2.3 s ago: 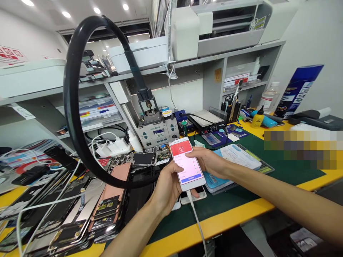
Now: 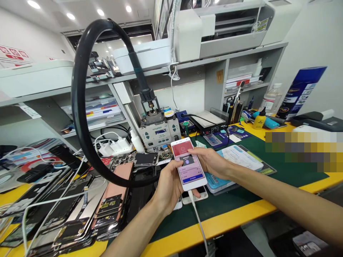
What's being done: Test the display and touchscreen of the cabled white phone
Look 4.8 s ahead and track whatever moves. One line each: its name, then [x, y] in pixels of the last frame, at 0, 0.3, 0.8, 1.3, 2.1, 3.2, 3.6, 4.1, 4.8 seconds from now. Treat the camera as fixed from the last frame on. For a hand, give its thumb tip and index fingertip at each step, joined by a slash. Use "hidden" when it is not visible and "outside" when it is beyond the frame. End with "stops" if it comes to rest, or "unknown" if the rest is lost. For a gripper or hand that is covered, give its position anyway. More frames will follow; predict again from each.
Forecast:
white smartphone with charging cable: [189, 163] [189, 163] [189, 164] [188, 164] [188, 164] [185, 161] [183, 159] stops
left hand: [182, 160]/[191, 153] [182, 160]/[191, 153] [182, 162]/[191, 153] [182, 163]/[191, 153] [182, 164]/[191, 153] [175, 160]/[188, 150] [171, 156]/[188, 151] [177, 152]/[194, 156] [172, 151]/[190, 158]
right hand: [189, 150]/[179, 156] [188, 150]/[179, 157] [187, 150]/[178, 157] [188, 150]/[179, 157] [188, 150]/[177, 157] [188, 149]/[177, 153] [190, 162]/[179, 151] [191, 165]/[178, 152] [189, 168]/[176, 153]

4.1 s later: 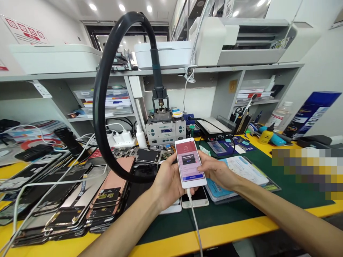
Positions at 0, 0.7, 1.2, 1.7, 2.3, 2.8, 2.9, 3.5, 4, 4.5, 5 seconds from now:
left hand: [185, 153]/[201, 160] [180, 152]/[197, 161] [181, 153]/[197, 160] [180, 152]/[196, 160] [179, 151]/[197, 159] stops
right hand: [198, 168]/[185, 154] [196, 171]/[183, 154] [196, 173]/[184, 155] [197, 174]/[184, 155] [193, 172]/[183, 155] [193, 161]/[183, 154] [192, 164]/[183, 155] [193, 164]/[183, 155] [192, 161]/[183, 155] [193, 161]/[183, 154] [193, 169]/[183, 155]

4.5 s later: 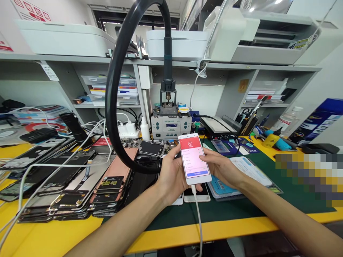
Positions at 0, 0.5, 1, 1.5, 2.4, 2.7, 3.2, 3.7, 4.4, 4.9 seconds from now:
right hand: [199, 156]/[189, 148] [198, 164]/[188, 150] [197, 153]/[189, 149] [197, 155]/[188, 149] [197, 156]/[189, 150] [197, 163]/[188, 150] [199, 156]/[188, 149] [199, 153]/[188, 148] [200, 156]/[188, 148] [199, 163]/[188, 149]

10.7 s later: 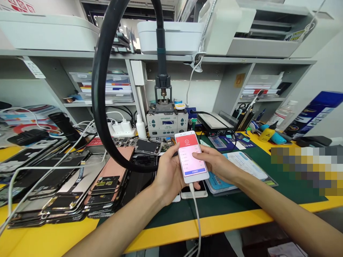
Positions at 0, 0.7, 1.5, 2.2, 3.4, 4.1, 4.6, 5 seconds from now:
white smartphone with charging cable: [192, 156] [192, 157] [192, 156] [192, 157] [194, 158] [196, 155] [198, 155] [199, 153]
left hand: [182, 145]/[202, 152] [181, 144]/[202, 151] [180, 143]/[202, 152] [181, 143]/[203, 152] [183, 142]/[204, 153] [184, 142]/[202, 149] [191, 149]/[204, 146] [194, 155]/[206, 147]
right hand: [192, 153]/[187, 151] [192, 153]/[186, 151] [195, 146]/[184, 148] [197, 146]/[184, 146] [202, 140]/[185, 143] [204, 151]/[190, 145] [206, 151]/[192, 146] [207, 150]/[195, 145]

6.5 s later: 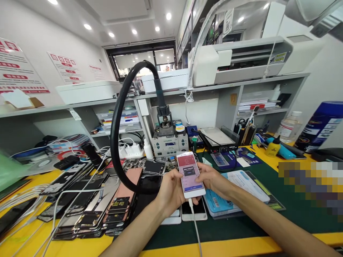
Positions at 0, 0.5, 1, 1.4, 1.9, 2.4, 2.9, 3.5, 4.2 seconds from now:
right hand: [196, 180]/[186, 168] [195, 181]/[185, 167] [194, 181]/[185, 167] [196, 182]/[186, 167] [199, 182]/[186, 167] [200, 181]/[186, 166] [198, 180]/[186, 166] [199, 176]/[186, 165] [195, 173]/[185, 166]

